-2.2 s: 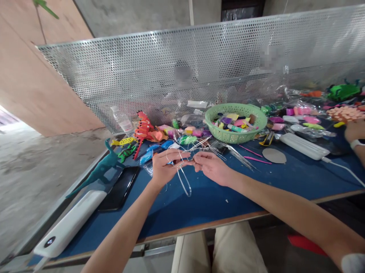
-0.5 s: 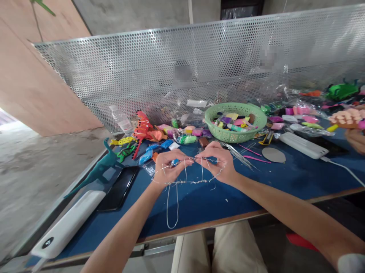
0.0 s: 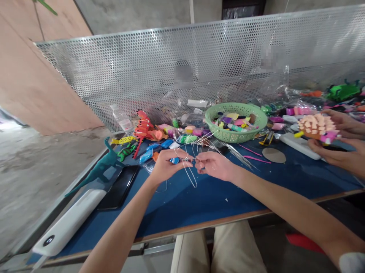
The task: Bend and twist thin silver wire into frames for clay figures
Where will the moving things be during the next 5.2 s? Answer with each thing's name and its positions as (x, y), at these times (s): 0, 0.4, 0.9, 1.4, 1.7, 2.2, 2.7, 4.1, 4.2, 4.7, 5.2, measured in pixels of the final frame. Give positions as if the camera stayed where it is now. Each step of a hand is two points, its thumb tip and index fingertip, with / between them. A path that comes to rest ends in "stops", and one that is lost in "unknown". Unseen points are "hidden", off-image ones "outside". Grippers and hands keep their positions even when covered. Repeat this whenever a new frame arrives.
left hand: (193, 165)/(193, 160) (195, 167)/(196, 163) (191, 155)/(194, 157) (192, 161)/(196, 156) (193, 167)/(196, 162) (191, 171)/(194, 168) (193, 166)/(192, 162) (193, 152)/(193, 151) (193, 152)/(193, 149) (191, 155)/(190, 154) (191, 156)/(189, 155)
right hand: (197, 157)/(199, 162) (196, 161)/(199, 164) (195, 159)/(197, 160) (196, 158)/(197, 161) (196, 163)/(201, 166) (197, 168)/(198, 171) (196, 164)/(198, 166) (200, 150)/(201, 152) (199, 150)/(200, 153) (196, 156)/(197, 158) (195, 157)/(198, 161)

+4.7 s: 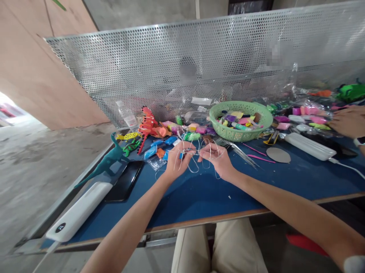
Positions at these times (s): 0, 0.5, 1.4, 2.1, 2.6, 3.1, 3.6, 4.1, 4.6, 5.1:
silver wire frame: (197, 150) (196, 149) (196, 147) (198, 143) (194, 144) (196, 143) (201, 143) (203, 155) (198, 157) (197, 156)
left hand: (195, 152)/(194, 150) (195, 153)/(193, 152) (194, 150)/(192, 153) (196, 151)/(193, 139) (186, 142)/(190, 139) (187, 142)/(192, 139) (185, 158)/(193, 144) (194, 157)/(201, 150) (199, 154)/(200, 153) (197, 151)/(198, 153)
right hand: (200, 153)/(201, 155) (199, 153)/(202, 157) (199, 154)/(202, 156) (205, 144)/(205, 148) (203, 147)/(201, 144) (204, 146)/(203, 144) (210, 139)/(208, 140) (207, 143)/(205, 144) (202, 149)/(202, 150) (206, 143)/(202, 144)

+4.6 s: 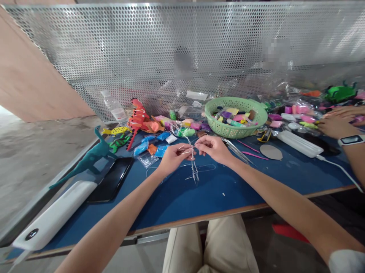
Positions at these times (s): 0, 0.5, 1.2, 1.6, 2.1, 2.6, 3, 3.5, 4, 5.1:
silver wire frame: (192, 154) (191, 153) (191, 154) (190, 153) (191, 153) (192, 153) (192, 153) (193, 154) (197, 153) (189, 142)
left hand: (194, 151)/(194, 150) (192, 149)/(193, 151) (188, 149)/(191, 151) (189, 147)/(189, 151) (190, 148)/(191, 151) (190, 148)/(191, 151) (185, 146)/(188, 145) (189, 156)/(193, 150) (190, 156)/(189, 156) (177, 142)/(178, 146)
right hand: (197, 146)/(196, 147) (201, 139)/(197, 141) (202, 145)/(194, 142) (200, 148)/(193, 142) (200, 148)/(194, 144) (201, 146)/(194, 144) (199, 151)/(197, 131) (197, 151)/(194, 149) (203, 148)/(198, 143) (205, 149)/(204, 137)

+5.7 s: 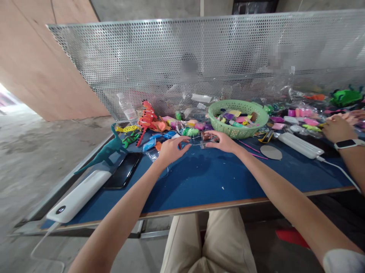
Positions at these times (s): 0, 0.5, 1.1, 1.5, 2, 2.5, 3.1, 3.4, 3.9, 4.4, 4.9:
left hand: (190, 145)/(190, 139) (191, 145)/(192, 146) stops
right hand: (206, 145)/(204, 133) (202, 145)/(200, 133) (196, 145)/(197, 146) stops

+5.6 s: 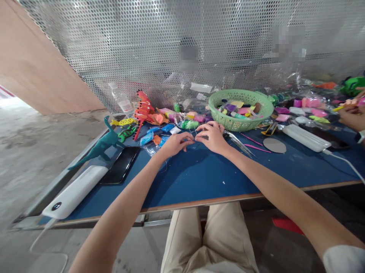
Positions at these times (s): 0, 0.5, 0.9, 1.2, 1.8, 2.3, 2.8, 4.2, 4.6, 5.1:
red clay dinosaur: (144, 109) (144, 109) (144, 109) (144, 109) (143, 104) (129, 101) (168, 130) (293, 108) stops
left hand: (193, 142)/(193, 141) (195, 140)/(194, 139) (194, 139)/(193, 141) (186, 136)/(188, 136) (152, 113)/(137, 103) (135, 109)/(123, 98) (161, 137)/(160, 117) (173, 134)/(171, 124) (180, 141)/(180, 133) (174, 137)/(175, 136)
right hand: (195, 137)/(196, 140) (195, 137)/(195, 139) (195, 138)/(196, 140) (196, 137)/(197, 139) (201, 132)/(200, 130) (206, 126)/(206, 116) (192, 139)/(188, 123) (274, 93)/(278, 87) (212, 120)/(205, 117) (214, 136)/(208, 121)

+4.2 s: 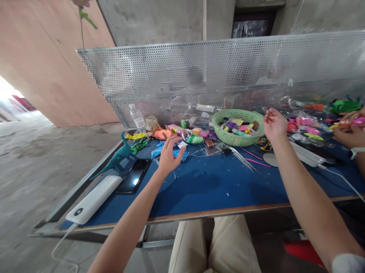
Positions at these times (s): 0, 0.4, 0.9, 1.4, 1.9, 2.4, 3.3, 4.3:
left hand: (184, 147)/(183, 139) (189, 154)/(189, 147) (184, 150)/(185, 149) (183, 149)/(184, 148) (189, 154)/(191, 150) (189, 155)/(192, 155) (188, 157)/(189, 146) (187, 153)/(187, 154)
right hand: (269, 114)/(271, 109) (217, 136)/(211, 134) (218, 150)/(213, 137) (215, 154)/(210, 140) (214, 152)/(210, 142) (214, 153)/(210, 144) (214, 151)/(210, 145) (207, 162)/(202, 149)

